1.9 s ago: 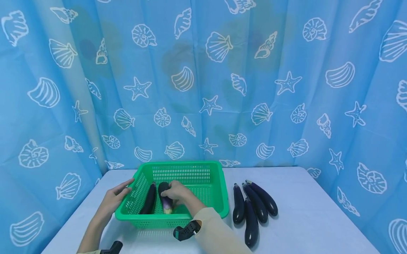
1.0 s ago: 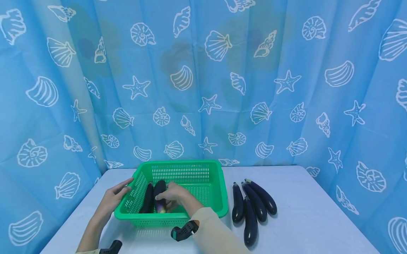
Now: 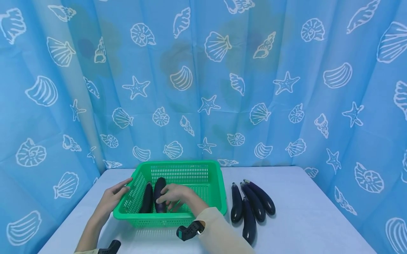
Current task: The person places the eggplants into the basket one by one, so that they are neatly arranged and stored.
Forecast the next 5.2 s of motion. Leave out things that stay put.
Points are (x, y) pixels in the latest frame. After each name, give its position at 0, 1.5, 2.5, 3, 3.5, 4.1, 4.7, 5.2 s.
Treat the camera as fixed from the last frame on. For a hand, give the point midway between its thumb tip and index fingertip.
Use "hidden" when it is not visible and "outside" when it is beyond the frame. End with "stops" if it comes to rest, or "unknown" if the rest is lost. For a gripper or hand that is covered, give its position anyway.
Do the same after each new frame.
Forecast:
right hand: (164, 194) (179, 193) (195, 187) (206, 182) (221, 181) (239, 177) (247, 176) (255, 181)

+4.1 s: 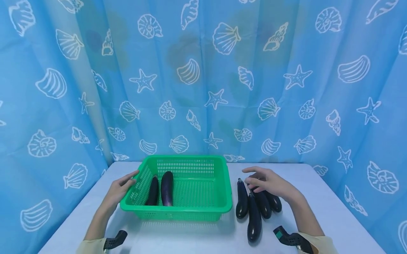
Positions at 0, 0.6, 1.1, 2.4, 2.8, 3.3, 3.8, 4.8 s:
right hand: (246, 173) (254, 172) (262, 177) (265, 187) stops

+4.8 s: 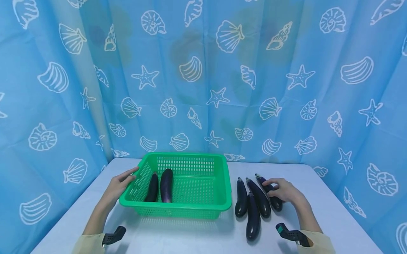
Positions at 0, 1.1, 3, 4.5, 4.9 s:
dark purple eggplant: (270, 192) (270, 187) (262, 184) (254, 182) (251, 181)
right hand: (267, 187) (267, 182) (258, 179) (250, 176) (247, 175)

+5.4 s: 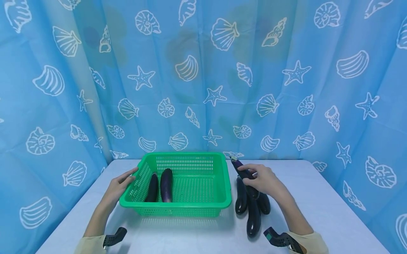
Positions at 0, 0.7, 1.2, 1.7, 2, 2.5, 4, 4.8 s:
dark purple eggplant: (245, 178) (241, 179) (236, 180) (230, 179) (225, 179) (222, 178) (209, 180) (198, 183)
right hand: (243, 172) (238, 174) (234, 175) (229, 175) (224, 174) (221, 174) (207, 175) (196, 179)

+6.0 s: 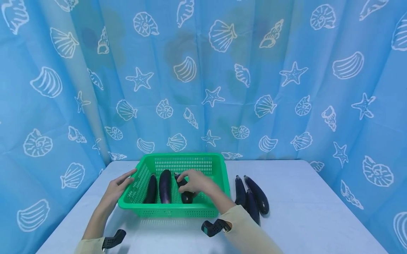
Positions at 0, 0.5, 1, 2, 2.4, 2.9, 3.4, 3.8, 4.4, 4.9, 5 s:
dark purple eggplant: (183, 188) (179, 188) (177, 190) (171, 193) stops
right hand: (182, 184) (178, 185) (176, 186) (172, 190) (172, 194) (173, 194) (179, 195) (185, 195) (196, 195) (205, 188) (207, 186)

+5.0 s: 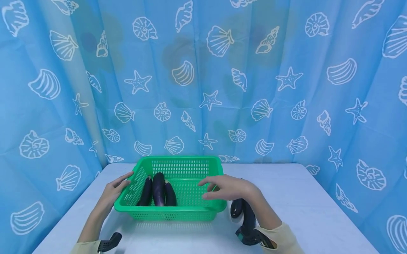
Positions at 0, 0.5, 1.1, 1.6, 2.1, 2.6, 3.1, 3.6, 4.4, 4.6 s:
right hand: (204, 189) (217, 183) (231, 184) (235, 185) (241, 185) (246, 189) (252, 193) (256, 193) stops

